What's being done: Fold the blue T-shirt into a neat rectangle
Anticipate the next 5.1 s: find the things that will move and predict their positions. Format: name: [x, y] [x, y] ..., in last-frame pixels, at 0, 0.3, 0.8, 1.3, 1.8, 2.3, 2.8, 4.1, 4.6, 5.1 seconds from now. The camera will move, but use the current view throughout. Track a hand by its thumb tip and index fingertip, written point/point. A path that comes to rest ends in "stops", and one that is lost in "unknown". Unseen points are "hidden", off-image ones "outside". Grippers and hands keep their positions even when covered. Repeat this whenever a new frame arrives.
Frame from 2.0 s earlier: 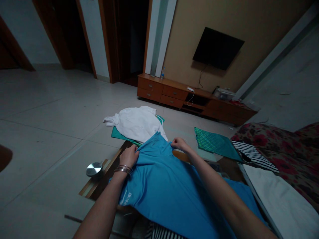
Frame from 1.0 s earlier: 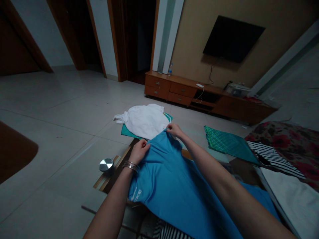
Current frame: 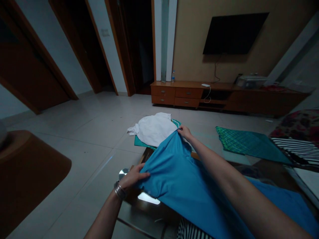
blue T-shirt: [199, 194] [199, 193] [208, 197] [210, 193] [217, 191] [218, 189] [218, 188] hidden [220, 233] [223, 230]
left hand: [151, 175]/[152, 172] [139, 174]/[136, 171] [170, 166]/[173, 157] [176, 162]/[177, 153] [185, 159]/[182, 149] [195, 159]/[193, 151] [193, 163]/[193, 153] unknown
right hand: [178, 131]/[177, 131] [177, 130]/[177, 130] [181, 129]/[181, 127] [288, 198]/[276, 187] [294, 196]/[291, 185] [289, 193]/[282, 182] [275, 189]/[271, 179] unknown

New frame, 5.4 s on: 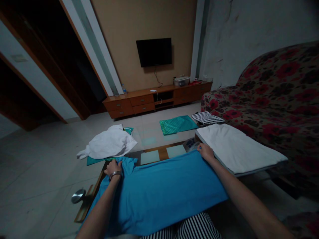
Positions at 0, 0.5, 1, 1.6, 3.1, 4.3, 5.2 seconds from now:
blue T-shirt: [160, 189] [163, 191] [162, 187] [154, 194] [161, 194] [161, 192] [158, 191]
left hand: [121, 161]/[118, 164] [132, 169]/[131, 164] [137, 176]/[137, 166] [121, 202]/[119, 186] [102, 204]/[104, 192] [126, 185]/[130, 175] [115, 189]/[112, 179]
right hand: [198, 149]/[198, 149] [192, 157]/[191, 151] [196, 155]/[196, 149] [123, 162]/[128, 158] [136, 172]/[133, 168] [138, 180]/[137, 180] [147, 172]/[146, 163]

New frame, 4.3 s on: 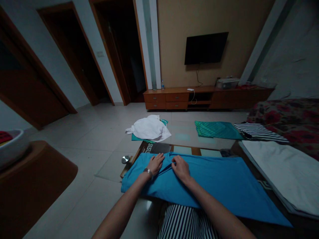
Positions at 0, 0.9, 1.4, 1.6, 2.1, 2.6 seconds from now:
blue T-shirt: [193, 183] [189, 181] [185, 172] [186, 170] [192, 170] [196, 166]
left hand: [162, 163]/[165, 157] [152, 163]/[150, 154] [151, 156]/[150, 149] [151, 155]/[150, 148] [210, 152]/[209, 147] [243, 157]/[238, 154]
right hand: [174, 163]/[172, 163] [183, 160]/[182, 152] [228, 156]/[227, 151] [235, 157]/[234, 151] [267, 201]/[276, 204] [267, 200]/[266, 200]

